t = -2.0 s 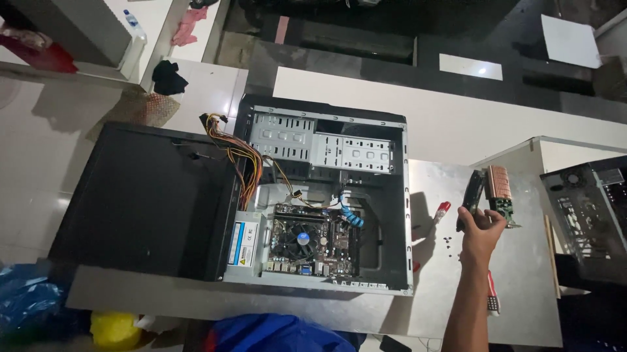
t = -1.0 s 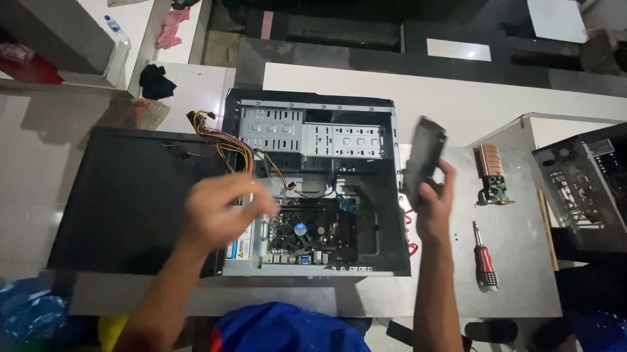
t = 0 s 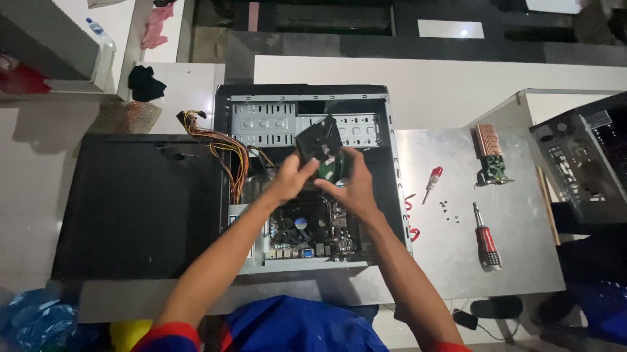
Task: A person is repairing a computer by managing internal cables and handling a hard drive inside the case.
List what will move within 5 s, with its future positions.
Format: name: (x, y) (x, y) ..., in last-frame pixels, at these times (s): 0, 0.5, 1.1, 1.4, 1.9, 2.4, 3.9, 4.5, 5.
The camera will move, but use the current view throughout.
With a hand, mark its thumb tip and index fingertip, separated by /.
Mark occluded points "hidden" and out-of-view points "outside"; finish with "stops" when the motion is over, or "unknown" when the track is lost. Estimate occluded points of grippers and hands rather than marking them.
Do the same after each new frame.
black hard drive with green circuit board: (321, 149) (307, 159) (301, 156) (294, 151) (281, 161) (308, 152) (348, 169) (371, 174) (372, 174)
left hand: (319, 162)/(319, 164) (303, 139)/(295, 148) (296, 141)/(305, 148) (289, 139)/(301, 143) (274, 144)/(294, 160) (298, 132)/(311, 142) (343, 164)/(342, 147) (342, 184)/(344, 174) (341, 185)/(342, 176)
right hand: (315, 181)/(343, 148) (313, 193)/(322, 167) (310, 194)/(320, 160) (314, 187)/(324, 158) (309, 194)/(315, 197) (338, 170)/(337, 177) (344, 192)/(353, 180) (373, 189)/(380, 184) (376, 187)/(385, 179)

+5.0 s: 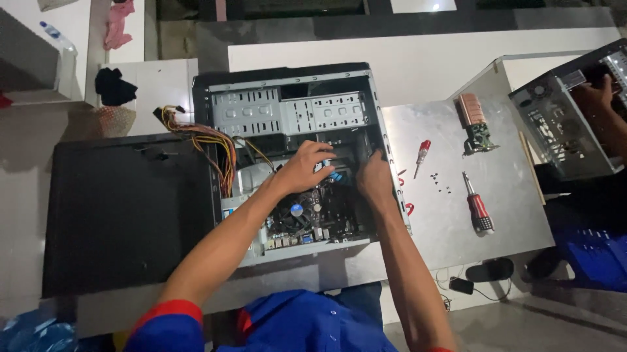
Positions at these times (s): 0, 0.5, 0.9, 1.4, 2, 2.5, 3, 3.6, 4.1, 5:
black hard drive with green circuit board: (362, 154) (361, 153) (358, 146) (361, 136) (362, 134) (362, 133) (363, 134) (363, 133) (364, 134) (360, 128)
right hand: (367, 167)/(375, 158) (360, 166)/(369, 154) (357, 155)/(367, 144) (357, 144)/(363, 144) (357, 145)/(362, 148) (357, 143)/(362, 147) (358, 142)/(360, 149) (358, 141)/(360, 148) (356, 143)/(362, 146) (352, 150)/(371, 132)

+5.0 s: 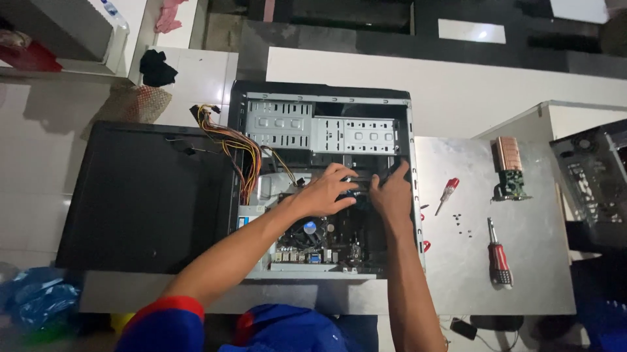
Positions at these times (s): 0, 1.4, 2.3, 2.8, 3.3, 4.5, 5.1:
blue spiral-wrapped cable bundle: (351, 195) (358, 204) (356, 202) (354, 200) (353, 199) (360, 202) (361, 206)
small black screw: hidden hidden (393, 193) (390, 196) (382, 199) hidden hidden
left hand: (355, 199)/(355, 190) (354, 194)/(357, 186) (355, 192)/(356, 185) (355, 191)/(356, 186) (356, 193)/(356, 186) (354, 174)/(354, 170) (348, 227)/(341, 224)
right hand: (376, 178)/(399, 163) (461, 198)/(467, 197) (396, 191)/(390, 190) (394, 193)/(386, 195) (385, 194)/(375, 201) (453, 189)/(446, 191) (472, 225)/(476, 224)

